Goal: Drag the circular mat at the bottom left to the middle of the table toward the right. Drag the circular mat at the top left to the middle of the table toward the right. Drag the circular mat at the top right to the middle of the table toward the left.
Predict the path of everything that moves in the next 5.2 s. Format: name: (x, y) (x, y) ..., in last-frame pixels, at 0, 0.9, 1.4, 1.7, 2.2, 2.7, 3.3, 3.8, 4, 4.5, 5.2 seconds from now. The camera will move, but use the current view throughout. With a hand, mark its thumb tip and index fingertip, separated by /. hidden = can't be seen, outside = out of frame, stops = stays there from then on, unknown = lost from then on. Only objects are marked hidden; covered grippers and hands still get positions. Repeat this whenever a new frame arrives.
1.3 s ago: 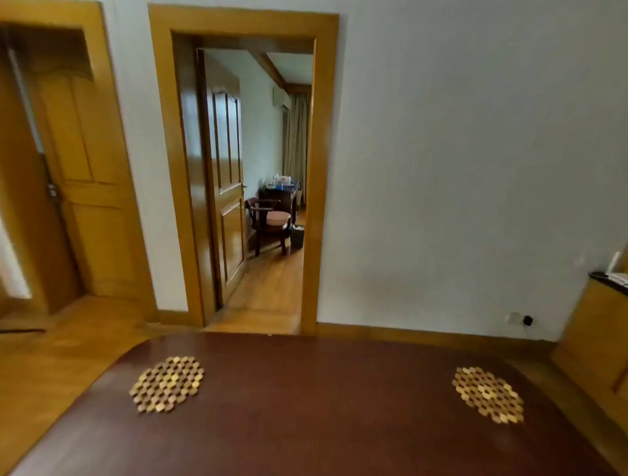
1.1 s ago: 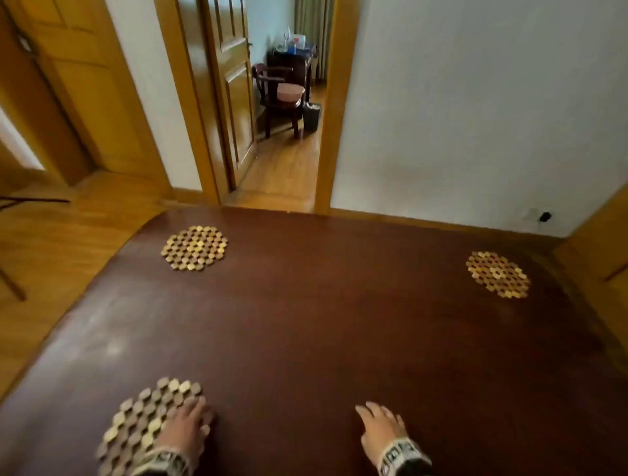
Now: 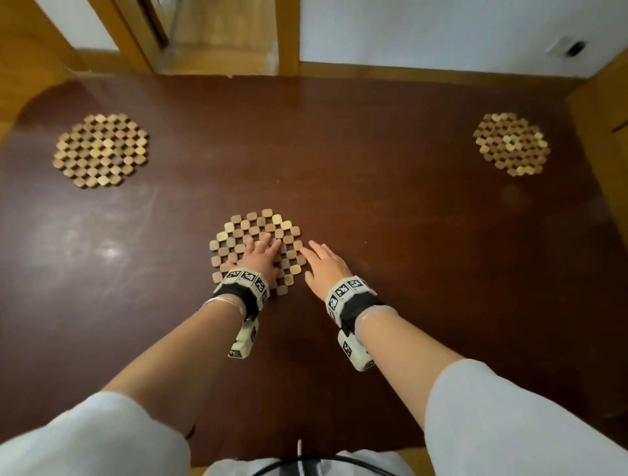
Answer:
round wooden tile mat: (257, 252) (313, 213) (315, 213) (315, 213) (315, 213) (314, 213) (305, 215) (304, 213) (301, 214) stops
round wooden tile mat: (101, 149) (101, 149) (101, 149) (101, 150) (149, 219) (195, 227) (199, 215) (200, 213) (192, 214) (154, 211) (154, 211)
left hand: (273, 268)/(278, 238) (286, 237)/(284, 209) (165, 216)/(159, 194) (123, 196)/(113, 173) (159, 242)/(166, 238) (198, 252)/(207, 225) (200, 234)/(207, 208) (202, 229)/(207, 206) (221, 229)/(228, 207) (365, 234)/(368, 215) (423, 196)/(424, 178)
right hand: (309, 269)/(302, 244) (331, 233)/(327, 208) (226, 216)/(222, 198) (187, 199)/(186, 182) (213, 229)/(216, 210) (278, 239)/(287, 213) (277, 246)/(277, 219) (277, 243)/(276, 218) (293, 241)/(294, 220) (428, 237)/(425, 218) (499, 183)/(506, 164)

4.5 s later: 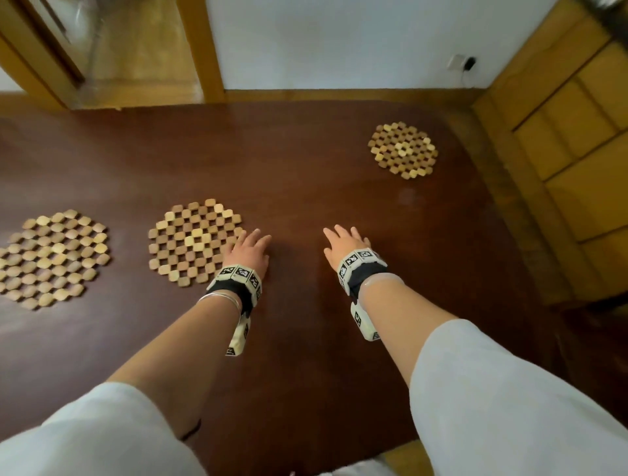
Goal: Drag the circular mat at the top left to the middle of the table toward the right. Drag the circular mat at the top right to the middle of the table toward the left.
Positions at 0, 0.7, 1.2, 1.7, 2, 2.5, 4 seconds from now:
round wooden tile mat: (402, 150) (408, 149) (365, 204) (322, 231) (304, 230) (324, 223) (311, 220)
left hand: (265, 252)/(269, 232) (327, 207)/(328, 190) (319, 243)/(319, 222) (273, 286)/(276, 257) (232, 274)/(222, 249) (220, 267)/(212, 244) (217, 265)/(210, 240)
right hand: (327, 247)/(326, 228) (399, 187)/(403, 168) (360, 241)/(357, 228) (322, 282)/(312, 256) (299, 269)/(293, 241) (308, 253)/(316, 226) (298, 254)/(305, 224)

